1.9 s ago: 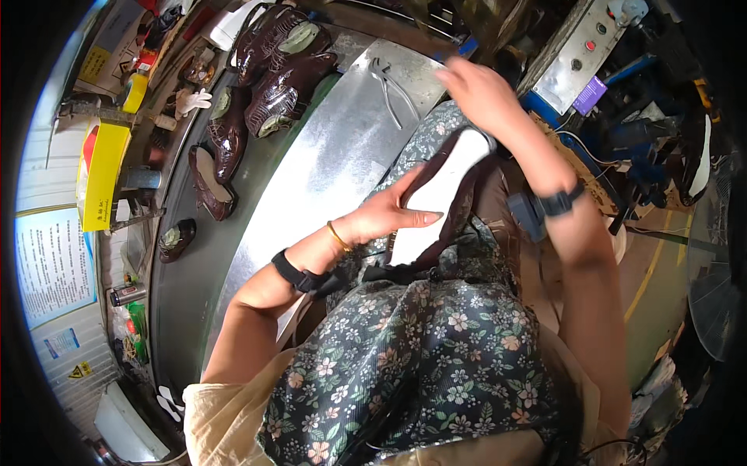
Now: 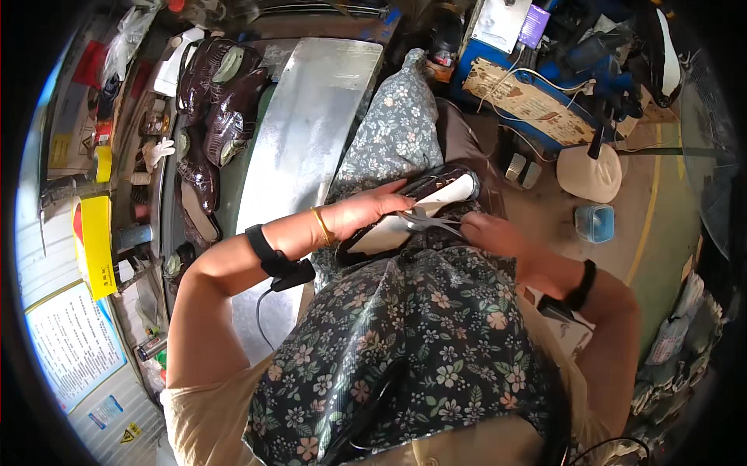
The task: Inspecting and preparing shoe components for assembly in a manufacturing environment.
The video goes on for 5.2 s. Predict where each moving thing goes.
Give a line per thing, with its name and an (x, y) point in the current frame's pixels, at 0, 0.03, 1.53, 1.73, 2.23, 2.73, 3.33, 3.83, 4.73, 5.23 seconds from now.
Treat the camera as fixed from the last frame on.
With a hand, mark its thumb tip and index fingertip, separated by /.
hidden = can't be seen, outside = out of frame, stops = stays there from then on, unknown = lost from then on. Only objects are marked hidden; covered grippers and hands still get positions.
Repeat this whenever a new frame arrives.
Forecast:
glossy brown leather shoe: (409, 216) (409, 215) (277, 152) (277, 152) (277, 152) (293, 155) (352, 11) stops
glossy brown leather shoe: (662, 56) (662, 56) (662, 56) (665, 41) (384, 148) (373, 23) (472, 29) (667, 31) (651, 12) (660, 20)
metal pliers: (430, 223) (432, 225) (315, 91) stops
left hand: (412, 199)/(410, 189) (413, 199)/(414, 188) (340, 207)/(343, 196) (374, 187)/(380, 178) (381, 114)/(382, 111) (284, 138)/(244, 137) (343, 159)/(340, 138) (365, 166)/(365, 154) (324, 133)/(313, 118) (254, 98)/(245, 81)
right hand: (466, 251)/(466, 236) (470, 254)/(469, 239) (643, 43)/(662, 32) (651, 67)/(674, 53) (460, 170)/(453, 100) (402, 34)/(404, 19) (524, 112)/(527, 46) (668, 64)/(677, 40) (647, 30)/(653, 13) (560, 40)/(557, 23)

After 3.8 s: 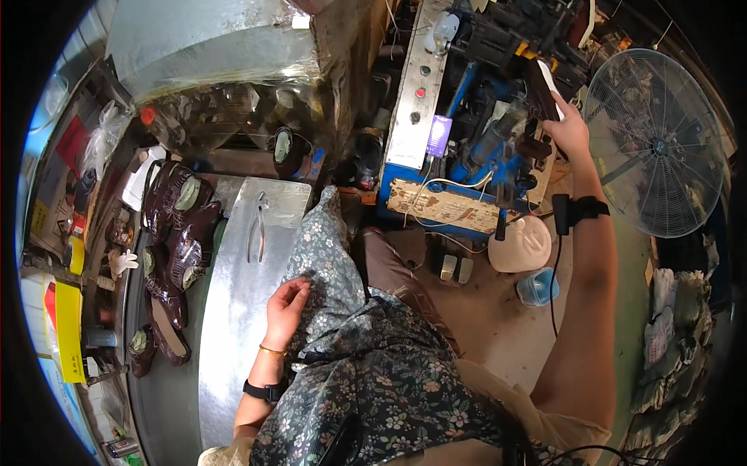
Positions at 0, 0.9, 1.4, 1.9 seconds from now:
glossy brown leather shoe: (543, 91) (531, 79) (530, 89) (530, 89)
glossy brown leather shoe: (194, 245) (194, 245) (200, 235) (274, 274)
left hand: (305, 291)/(305, 281) (269, 265)/(260, 252) (209, 230)/(201, 212) (265, 302)/(254, 279)
right hand: (549, 122)/(556, 92) (531, 98)/(535, 77) (451, 149)/(446, 135) (274, 199)/(276, 207)

